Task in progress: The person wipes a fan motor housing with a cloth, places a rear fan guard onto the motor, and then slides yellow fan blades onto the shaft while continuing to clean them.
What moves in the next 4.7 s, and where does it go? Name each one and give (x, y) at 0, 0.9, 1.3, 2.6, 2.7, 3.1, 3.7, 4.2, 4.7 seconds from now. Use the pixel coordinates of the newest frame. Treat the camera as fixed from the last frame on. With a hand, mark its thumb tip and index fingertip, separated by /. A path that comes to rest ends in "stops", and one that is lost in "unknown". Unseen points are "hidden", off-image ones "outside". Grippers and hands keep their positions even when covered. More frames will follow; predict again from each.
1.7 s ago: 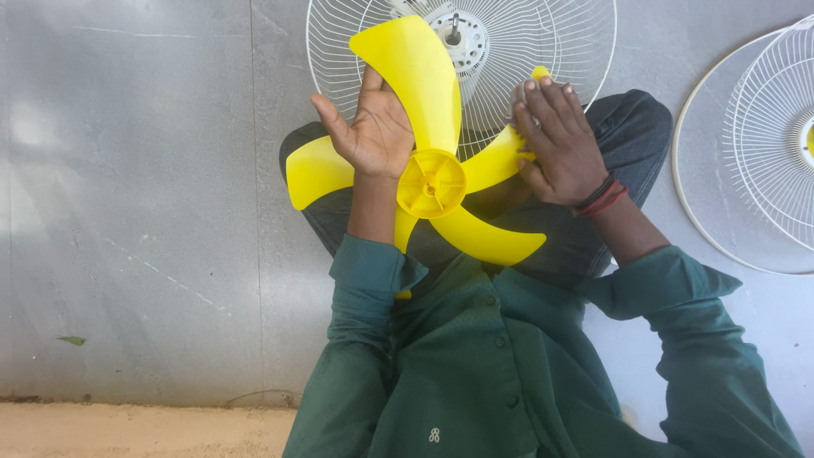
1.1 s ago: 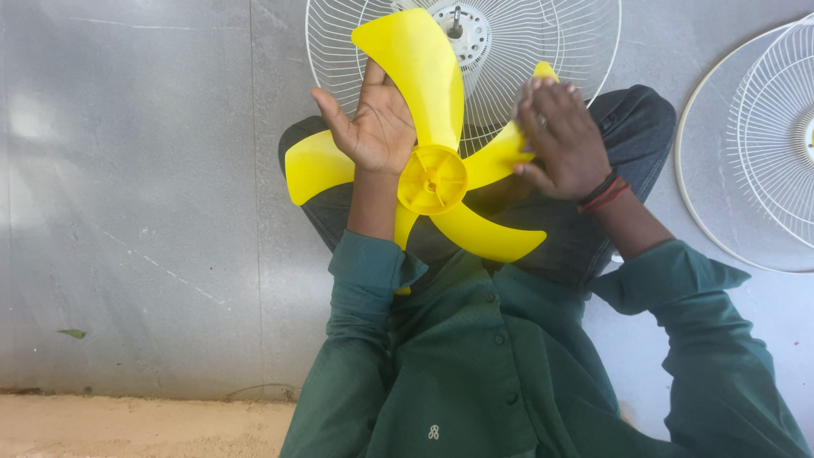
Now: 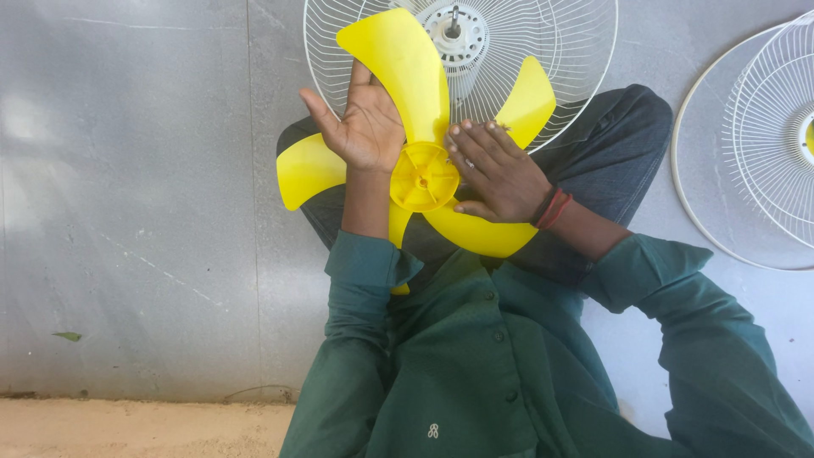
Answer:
yellow five-blade fan propeller: (424, 178) (426, 175) (470, 125) (466, 172) (450, 158) (470, 159) (469, 171) (467, 179) (488, 175)
small grey cleaning cloth: (497, 125) (460, 142) (509, 59) outside outside (537, 178) (513, 175) (562, 136) (622, 88)
left hand: (301, 102)/(371, 36) (382, 92)/(383, 46) (466, 172)/(441, 80) (479, 216)/(460, 163) (472, 198)/(449, 146) (496, 189)/(469, 154) (481, 175)/(465, 167) (478, 183)/(466, 171) (499, 180)/(486, 168)
right hand: (456, 206)/(454, 146) (473, 172)/(458, 148) (515, 82)/(503, 65) outside outside (540, 187)/(520, 145) (504, 170)/(499, 140) (585, 125)/(571, 81) (620, 86)/(620, 78)

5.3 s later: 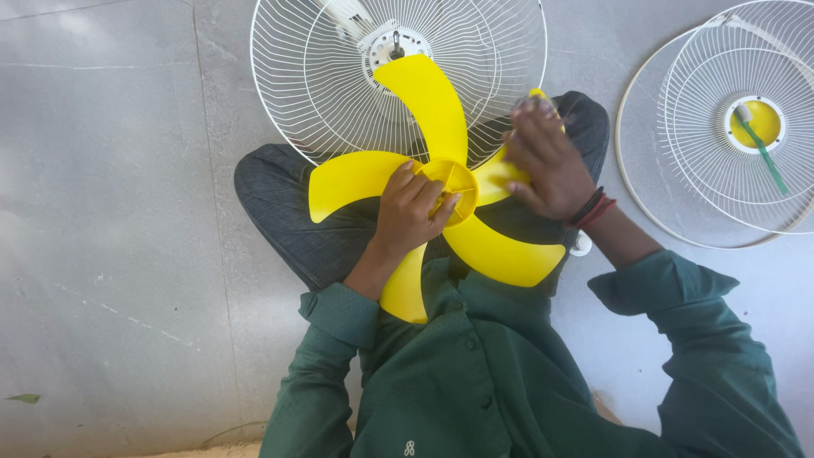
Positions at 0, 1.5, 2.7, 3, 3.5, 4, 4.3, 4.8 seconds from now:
yellow five-blade fan propeller: (445, 192) (431, 190) (379, 119) (377, 125) (383, 140) (428, 157) (422, 146) (421, 148)
small grey cleaning cloth: (524, 122) (539, 127) (485, 145) (462, 149) (505, 151) (443, 144) (429, 133) (430, 126)
left hand: (456, 198)/(442, 189) (443, 190)/(429, 179) (394, 118)/(375, 121) (392, 124)/(372, 126) (399, 137)/(378, 138) (439, 184)/(424, 154) (423, 181)/(372, 135) (420, 187)/(355, 135)
right hand: (504, 185)/(505, 139) (545, 161)/(527, 145) (476, 186)/(468, 174) (460, 188)/(453, 179) (504, 178)/(498, 168) (449, 147)/(446, 138) (433, 132)/(435, 129) (426, 123)/(422, 113)

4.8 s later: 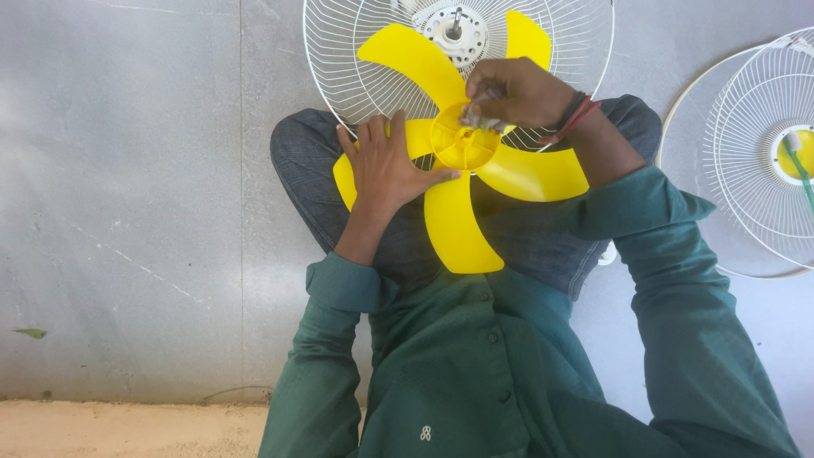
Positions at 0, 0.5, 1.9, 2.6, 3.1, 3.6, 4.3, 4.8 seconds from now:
yellow five-blade fan propeller: (464, 136) (469, 134) (475, 134) (476, 136) (518, 144) outside outside outside
small grey cleaning cloth: (481, 114) hidden (488, 155) (543, 118) (631, 175) outside (549, 39) (551, 36)
left hand: (456, 176)/(399, 113) (461, 175)/(404, 115) (461, 177)/(408, 115) (461, 177)/(410, 114) (490, 183)/(455, 98) unknown
right hand: (477, 110)/(474, 100) (450, 111)/(449, 107) (503, 156)/(491, 153) (551, 109)/(545, 92) (624, 172)/(621, 165) (785, 48)/(785, 30) (562, 32)/(559, 24) (560, 32)/(556, 29)

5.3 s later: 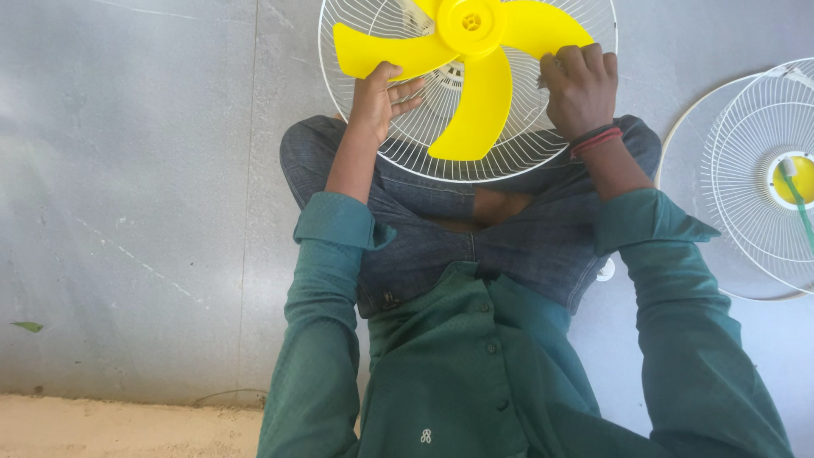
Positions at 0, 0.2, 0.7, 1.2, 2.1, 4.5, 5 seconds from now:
yellow five-blade fan propeller: (472, 23) (468, 30) (466, 26) (459, 41) (467, 34) (540, 51) (537, 69)
small grey cleaning cloth: (543, 80) (542, 82) (550, 20) (480, 65) (507, 41) hidden (509, 37)
white fan motor with rear wire guard: (462, 62) (462, 62) (462, 62) (462, 62) (455, 68) (478, 66) (476, 68)
left hand: (397, 69)/(400, 58) (399, 70)/(399, 58) (399, 74)/(397, 66) (353, 72)/(322, 62) (461, 153)/(440, 93) (500, 110)/(498, 105) (500, 113)/(492, 98)
right hand: (552, 75)/(548, 73) (553, 78)/(548, 83) (551, 34)/(540, 28) (483, 70)/(461, 40) (513, 45)/(497, 24) (522, 38)/(520, 34) (523, 40)/(517, 34)

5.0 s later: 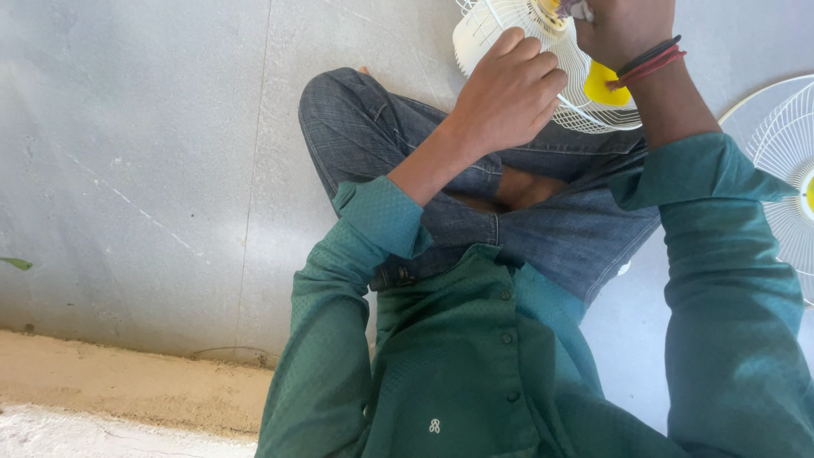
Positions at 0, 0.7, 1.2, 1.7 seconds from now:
yellow five-blade fan propeller: (600, 51) (615, 31) (601, 24) (587, 28)
small grey cleaning cloth: (576, 9) (611, 8) (620, 6) (631, 3)
white fan motor with rear wire guard: (547, 41) (566, 38) hidden hidden
left hand: (557, 97)/(551, 78) (539, 30)/(537, 14) unknown
right hand: (592, 15)/(586, 7) (612, 8)/(617, 8) (609, 6)/(612, 15) (595, 3)/outside

